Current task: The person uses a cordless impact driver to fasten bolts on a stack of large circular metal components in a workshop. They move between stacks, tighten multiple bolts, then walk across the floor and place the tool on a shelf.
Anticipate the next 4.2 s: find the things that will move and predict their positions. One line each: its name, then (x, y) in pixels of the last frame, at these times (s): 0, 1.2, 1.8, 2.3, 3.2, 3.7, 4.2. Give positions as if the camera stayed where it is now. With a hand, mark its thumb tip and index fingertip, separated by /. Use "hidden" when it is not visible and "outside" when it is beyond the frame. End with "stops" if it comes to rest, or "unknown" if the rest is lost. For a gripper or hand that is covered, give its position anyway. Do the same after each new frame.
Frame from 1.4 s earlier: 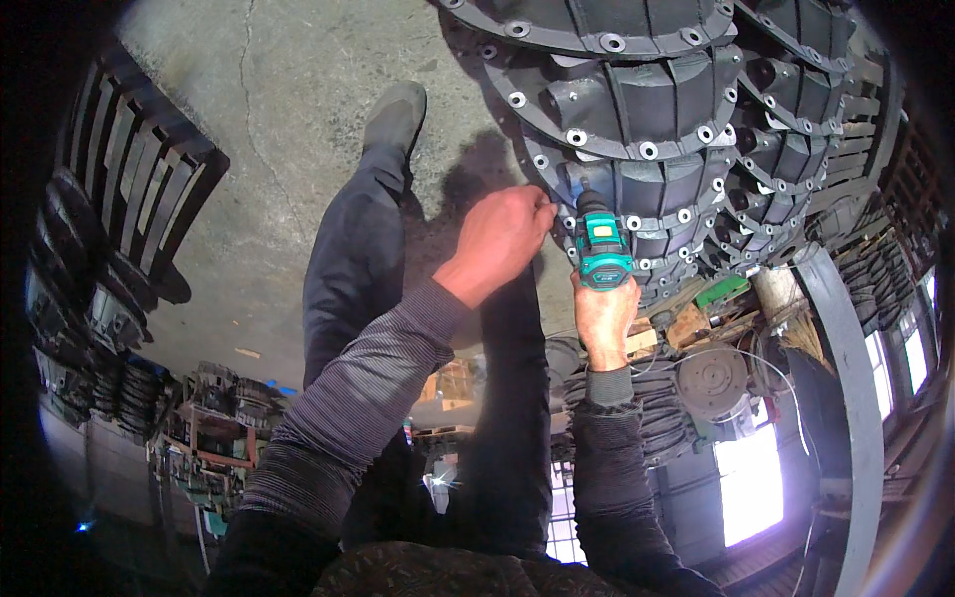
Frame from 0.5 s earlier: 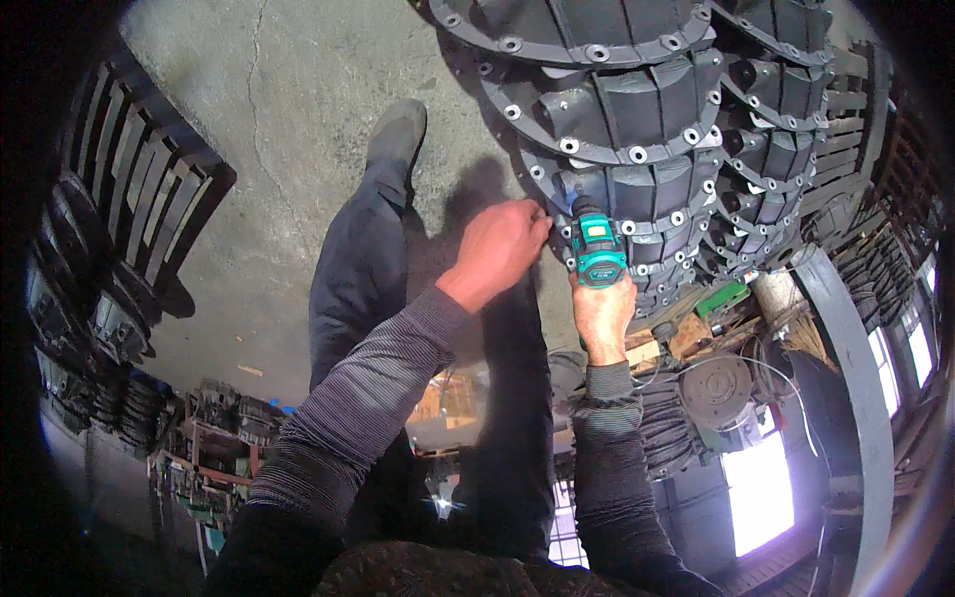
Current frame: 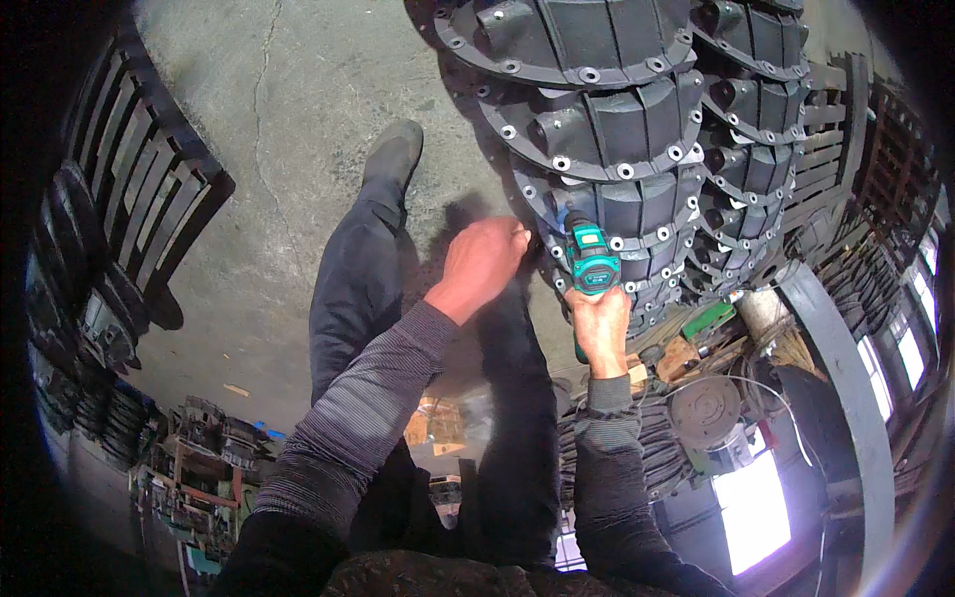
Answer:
teal cordless impact driver: (592, 257) (761, 130) (756, 119) (750, 120) (718, 209) (593, 217) (596, 214)
left hand: (524, 236)/(513, 236) (524, 210)/(515, 213) (534, 202)/(525, 202) (502, 170)/(496, 174) (396, 133)/(386, 141) (393, 108)/(382, 118) (411, 91)/(399, 104)
right hand: (571, 289)/(582, 289) (732, 145)/(728, 140) (735, 149)/(736, 143) (729, 148)/(728, 145) (686, 237)/(686, 202) (535, 227)/(549, 217) (543, 217)/(552, 209)

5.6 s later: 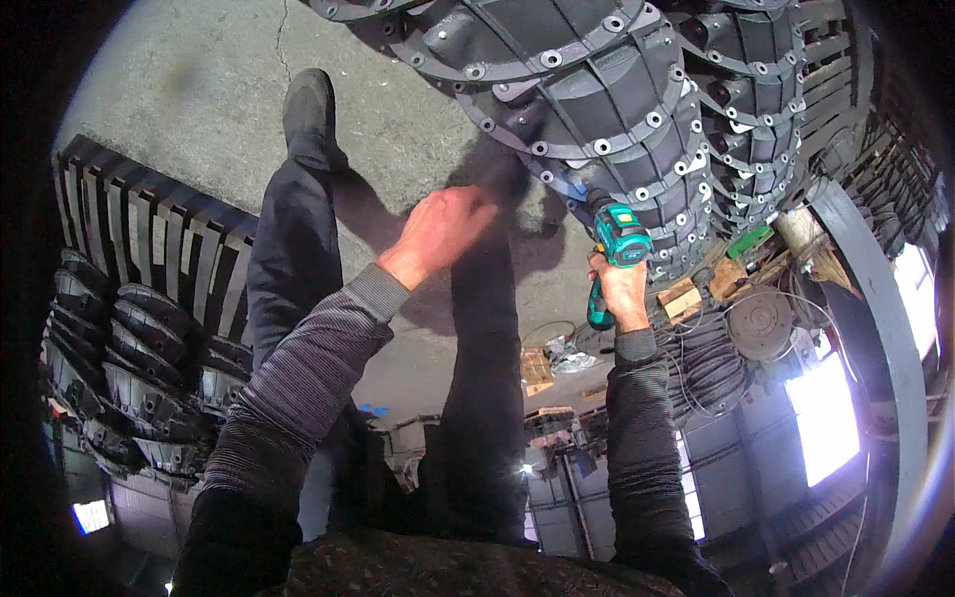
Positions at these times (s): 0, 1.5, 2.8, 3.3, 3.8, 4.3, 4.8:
teal cordless impact driver: (621, 239) (575, 194) (567, 189) (640, 228) (720, 118) (732, 103) (729, 91)
left hand: (491, 210)/(482, 205) (473, 164)/(462, 172) (474, 183)/(465, 181) (476, 179)/(466, 184) (475, 168)/(466, 173) stops
right hand: (593, 258)/(597, 253) (537, 223)/(542, 212) (543, 216)/(550, 219) (595, 239)/(605, 222) (678, 123)/(680, 122) (696, 118)/(695, 108) (706, 123)/(705, 121)

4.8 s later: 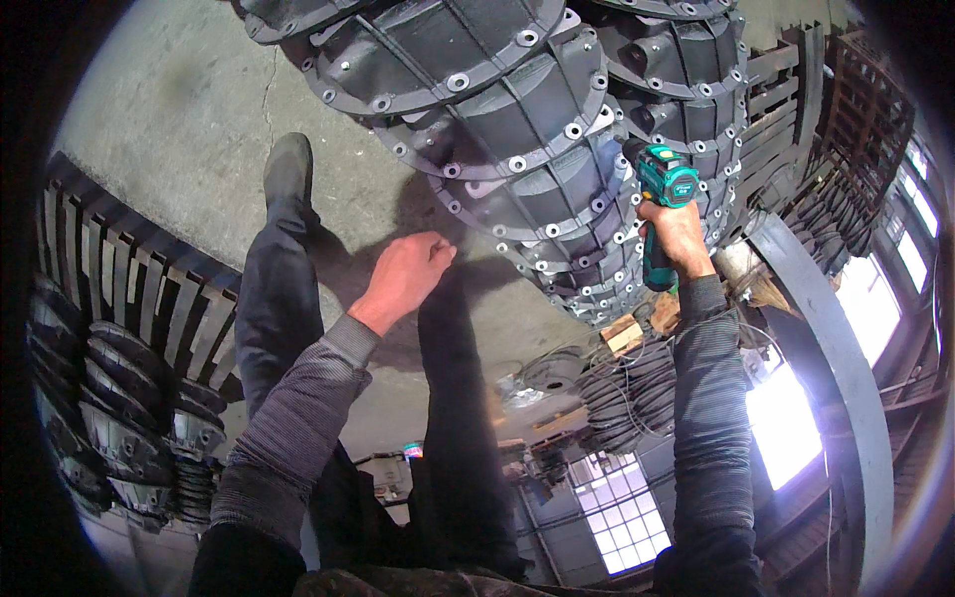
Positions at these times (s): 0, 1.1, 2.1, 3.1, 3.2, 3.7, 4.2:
teal cordless impact driver: (666, 179) (668, 179) (676, 87) (671, 103) (670, 102) (662, 95) (630, 73)
left hand: (450, 251)/(440, 251) (440, 250)/(431, 249) (442, 236)/(434, 235) (446, 218)/(445, 219) (446, 219)/(446, 219) (438, 206)/(434, 203) (362, 270)/(366, 243)
right hand: (642, 210)/(642, 206) (641, 207)/(644, 206) (647, 112)/(640, 108) (653, 137)/(658, 131) (654, 137)/(660, 131) (650, 129)/(653, 128) (628, 114)/(629, 114)

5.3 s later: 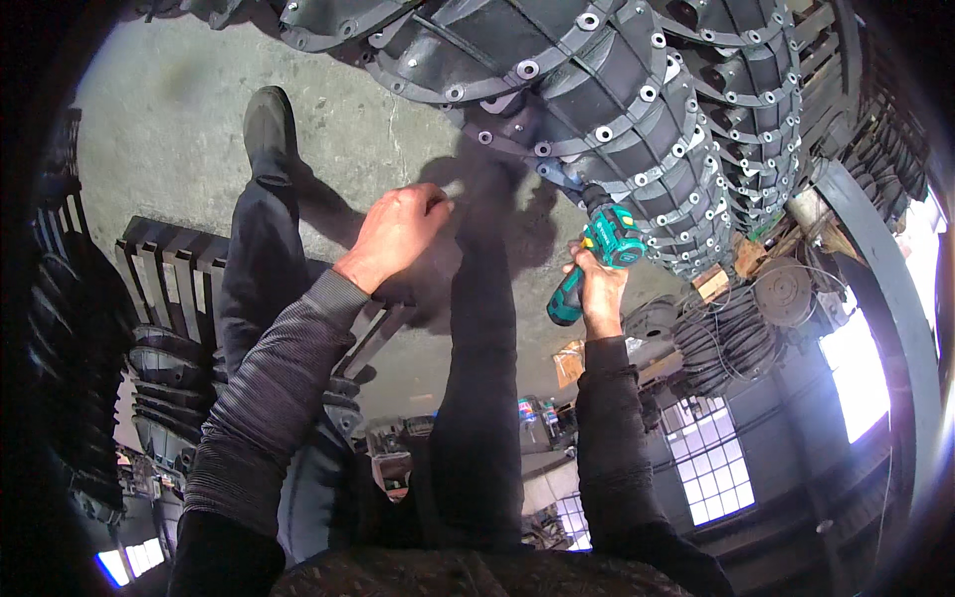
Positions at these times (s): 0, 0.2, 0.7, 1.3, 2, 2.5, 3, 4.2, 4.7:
teal cordless impact driver: (612, 239) (615, 237) (616, 230) (617, 227) (591, 251) (573, 207) (572, 209) (565, 211) (703, 93)
left hand: (445, 205)/(436, 203) (453, 204)/(444, 202) (468, 216)/(459, 208) (468, 225)/(455, 219) (444, 203)/(433, 200) (445, 183)/(435, 183) (445, 169)/(438, 167) (441, 187)/(431, 188) (442, 180)/(434, 180)
right hand: (577, 250)/(583, 237) (578, 246)/(584, 233) (584, 248)/(588, 240) (583, 246)/(586, 239) (553, 274)/(560, 252) (528, 230)/(533, 217) (536, 234)/(543, 225) (539, 249)/(541, 247) (653, 100)/(656, 98)

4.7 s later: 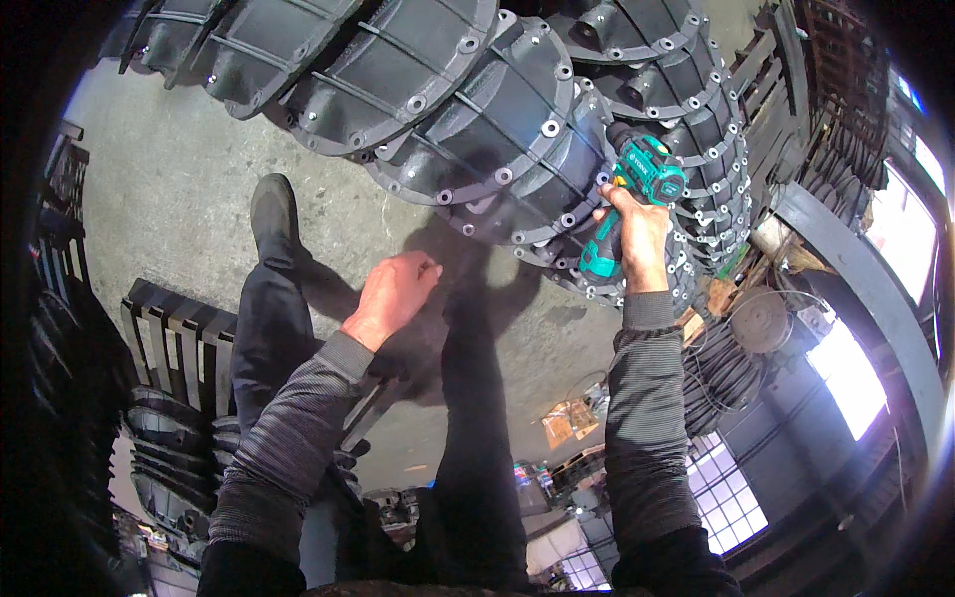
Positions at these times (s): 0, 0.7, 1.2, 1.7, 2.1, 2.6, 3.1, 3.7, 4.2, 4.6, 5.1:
teal cordless impact driver: (646, 175) (644, 147) (630, 140) (633, 134) (642, 129) (670, 133) (616, 91) (624, 72) (621, 64) (619, 61) (616, 49)
left hand: (436, 270)/(428, 270) (433, 254)/(426, 254) (424, 255)/(419, 254) (426, 258)/(422, 257) (435, 262)/(428, 262) (431, 258)/(424, 259) (429, 252)/(423, 254) (424, 243)/(420, 247) (430, 241)/(422, 249) (439, 248)/(434, 251) (429, 263)/(424, 264)
right hand: (606, 188)/(608, 185) (611, 173)/(613, 171) (611, 174)/(614, 169) (613, 166)/(616, 168) (620, 162)/(622, 159) (643, 164)/(641, 166) (580, 125)/(582, 123) (590, 111)/(594, 103) (604, 108)/(608, 104) (604, 106)/(607, 103) (605, 95)/(607, 93)

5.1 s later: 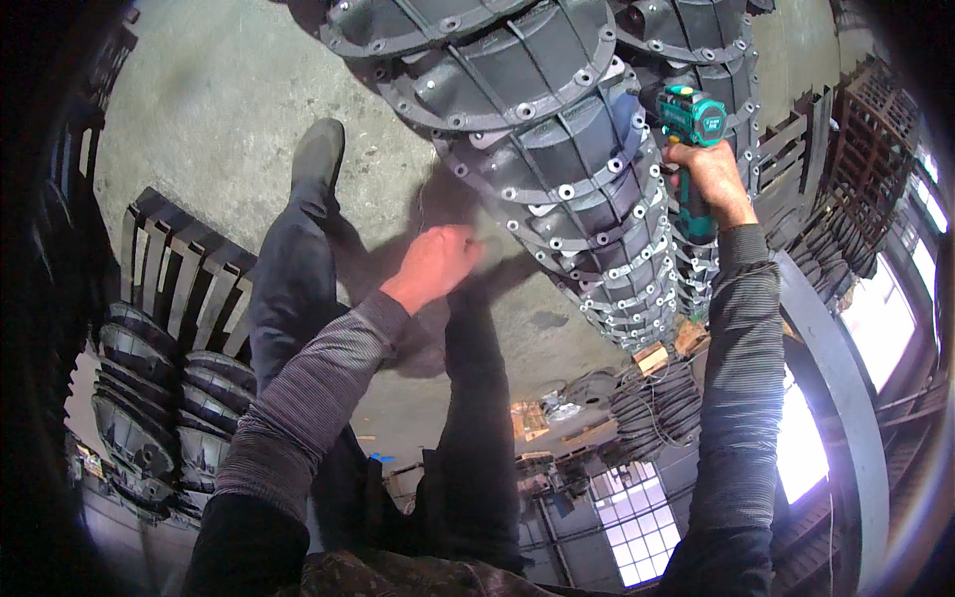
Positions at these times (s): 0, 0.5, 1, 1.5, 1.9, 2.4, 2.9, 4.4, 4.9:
teal cordless impact driver: (689, 121) (705, 124) (568, 226) (549, 220) (548, 218) (553, 215) (548, 208) (515, 136) (519, 137)
left hand: (477, 247)/(468, 246) (475, 250)/(464, 250) (471, 240)/(464, 237) (469, 233)/(460, 233) (475, 226)/(467, 227) (474, 222)/(471, 221) (476, 231)/(470, 229) (415, 175)/(417, 178) (417, 160)/(420, 170)
right hand: (669, 155)/(669, 152) (686, 161)/(684, 159) (536, 258)/(536, 247) (516, 251)/(522, 247) (526, 246)/(536, 248) (536, 246)/(543, 250) (536, 241)/(546, 246) (477, 183)/(487, 172) (497, 179)/(512, 180)

